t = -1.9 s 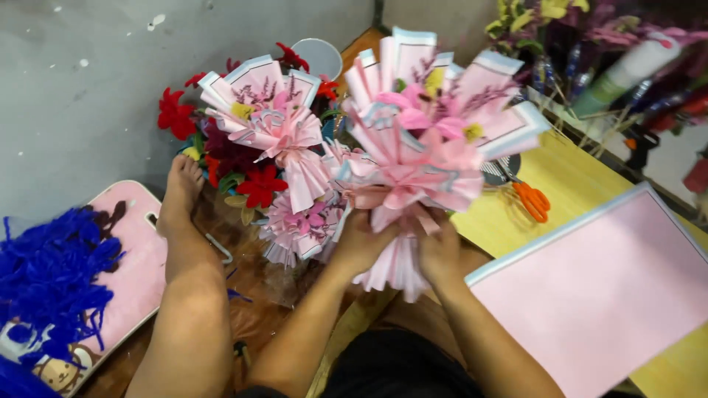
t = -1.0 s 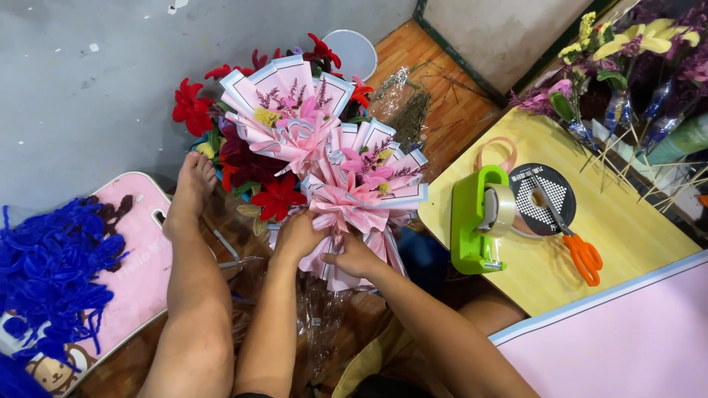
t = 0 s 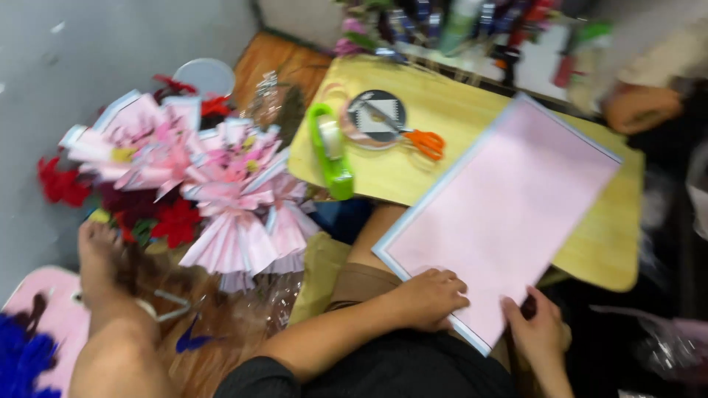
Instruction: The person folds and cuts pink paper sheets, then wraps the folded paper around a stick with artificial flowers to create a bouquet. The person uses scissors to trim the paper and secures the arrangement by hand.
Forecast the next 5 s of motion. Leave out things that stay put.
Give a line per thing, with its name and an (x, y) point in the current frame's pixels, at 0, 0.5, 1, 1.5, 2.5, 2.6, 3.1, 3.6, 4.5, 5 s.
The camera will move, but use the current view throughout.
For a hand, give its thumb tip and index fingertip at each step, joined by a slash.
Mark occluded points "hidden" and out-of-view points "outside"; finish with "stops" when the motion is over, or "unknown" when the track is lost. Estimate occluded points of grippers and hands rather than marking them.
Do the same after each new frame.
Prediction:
stack of pink blue-bordered paper: (503, 216) (499, 209) (500, 212) (507, 212) (485, 206) (485, 211) (486, 208) stops
left hand: (450, 324)/(460, 304) (452, 315)/(446, 313) (452, 318)/(461, 311) (419, 279)/(425, 275) (420, 294)/(419, 290) (419, 293)/(410, 294) (424, 286)/(434, 244) (415, 275)/(419, 273) (402, 293)/(401, 286) (415, 285)/(410, 280)
right hand: (504, 298)/(526, 289) (504, 304)/(538, 289) (524, 308)/(549, 290) (534, 312)/(556, 289) (437, 306)/(434, 297) (438, 306)/(433, 300) (470, 285)/(468, 277) (466, 291)/(470, 277) (494, 286)/(502, 273) (481, 286)/(478, 280)

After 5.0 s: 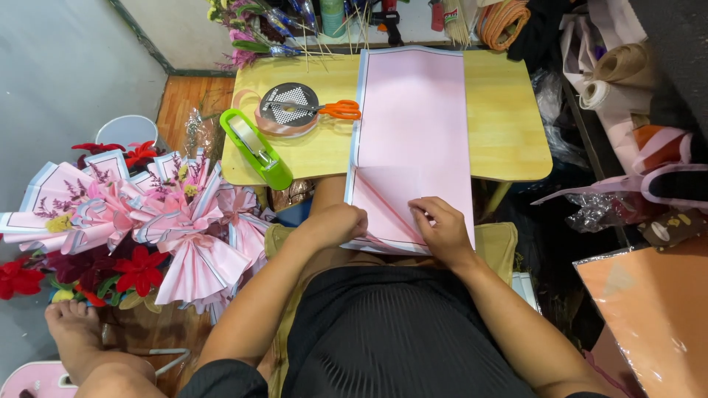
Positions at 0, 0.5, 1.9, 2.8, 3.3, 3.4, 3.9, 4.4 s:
left hand: (365, 234)/(361, 233) (372, 217)/(373, 212) (369, 244)/(368, 233) (373, 235)/(373, 233) (374, 227)/(376, 222) (376, 228)/(377, 221) (377, 224)/(380, 219) (379, 224)/(382, 200)
right hand: (413, 210)/(408, 205) (391, 228)/(391, 215) (413, 205)/(415, 196) (402, 211)/(398, 208) (394, 218)/(392, 213) (394, 218)/(391, 213) (394, 220)/(391, 214) (391, 223)/(389, 214)

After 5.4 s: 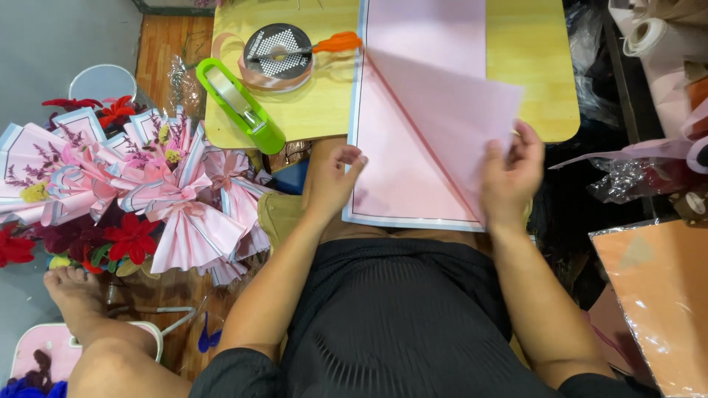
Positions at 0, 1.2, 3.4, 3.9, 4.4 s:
stack of pink blue-bordered paper: (393, 149) (454, 54) (370, 59) (291, 84) (291, 84)
pink blue-bordered paper sheet: (448, 122) (602, 79) hidden hidden (544, 7)
left hand: (366, 159)/(360, 152) (482, 135)/(488, 130) (487, 178)/(478, 173) (435, 101)/(495, 123) (396, 115)/(397, 96)
right hand: (494, 148)/(516, 128) (654, 199)/(688, 196) unknown

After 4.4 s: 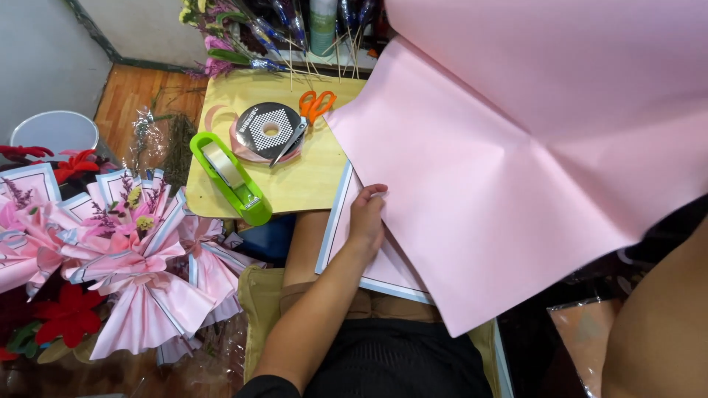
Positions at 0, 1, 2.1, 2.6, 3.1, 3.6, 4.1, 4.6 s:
orange-handled scissors: (304, 122) (304, 122) (298, 117) (308, 110) (452, 260) (461, 306) (483, 322) (501, 362)
pink blue-bordered paper sheet: (520, 144) (410, 200) (395, 185) (399, 194) (400, 196) (399, 203) (420, 220) (422, 207)
left hand: (383, 203)/(384, 187) (368, 205)/(371, 190) (348, 213)/(350, 198) (347, 218)/(338, 203) (359, 208)/(344, 193) (353, 207)/(336, 185) (375, 263)/(374, 238) (383, 254)/(366, 218)
right hand: (665, 173)/(660, 152) (464, 234)/(482, 227) (326, 118)/(303, 93) (313, 109)/(307, 92) (443, 268)/(459, 268) (464, 330)/(470, 326) (468, 350)/(489, 344) outside/(518, 381)

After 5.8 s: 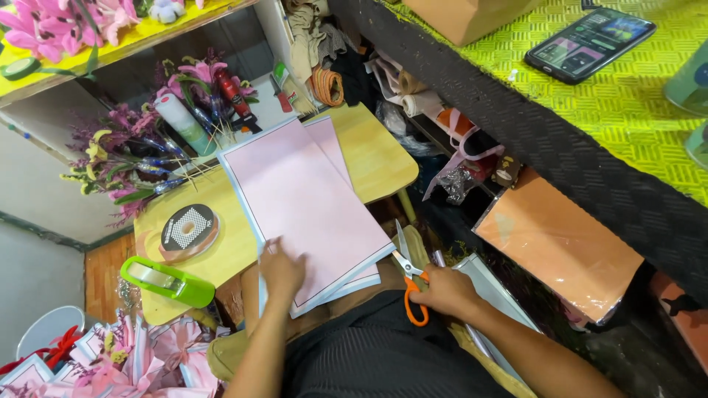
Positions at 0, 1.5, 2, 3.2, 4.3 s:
orange-handled scissors: (410, 273) (399, 262) (388, 252) (358, 217) (298, 146)
pink blue-bordered paper sheet: (304, 210) (294, 208) (293, 207) (287, 207) (290, 195)
left hand: (306, 258)/(279, 239) (362, 250)/(348, 232) (361, 249)/(348, 233) (358, 248)/(346, 232) (351, 243)/(343, 227)
right hand: (407, 297)/(428, 288) (414, 290)/(430, 282) (405, 281)/(424, 276) (382, 236)/(391, 233) (330, 158)/(336, 157)

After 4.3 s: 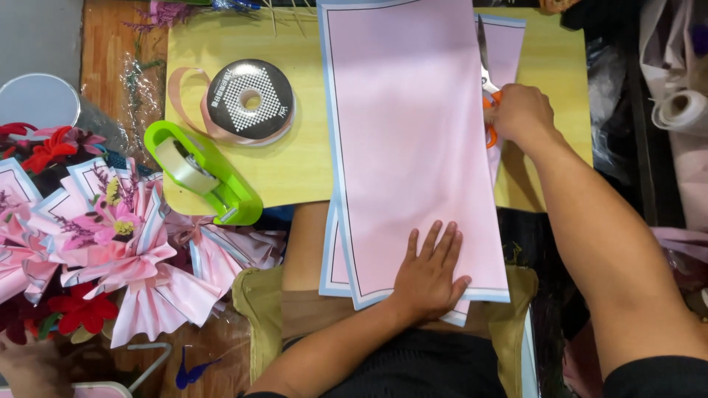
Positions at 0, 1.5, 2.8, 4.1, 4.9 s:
orange-handled scissors: (488, 88) (567, 192) outside stops
pink blue-bordered paper sheet: (415, 144) (429, 171) (491, 174) (460, 200) (421, 170)
pink paper sheet: hidden (362, 163) (362, 163) (362, 163) (333, 155)
left hand: (469, 276)/(461, 235) (474, 175)/(463, 161) (454, 196)/(478, 130) (362, 196)/(355, 121) (358, 216)/(348, 195)
right hand: (496, 114)/(501, 114) (512, 183)/(531, 162) (436, 197)/(445, 185) (532, 190)/(529, 174) (478, 203)/(485, 190)

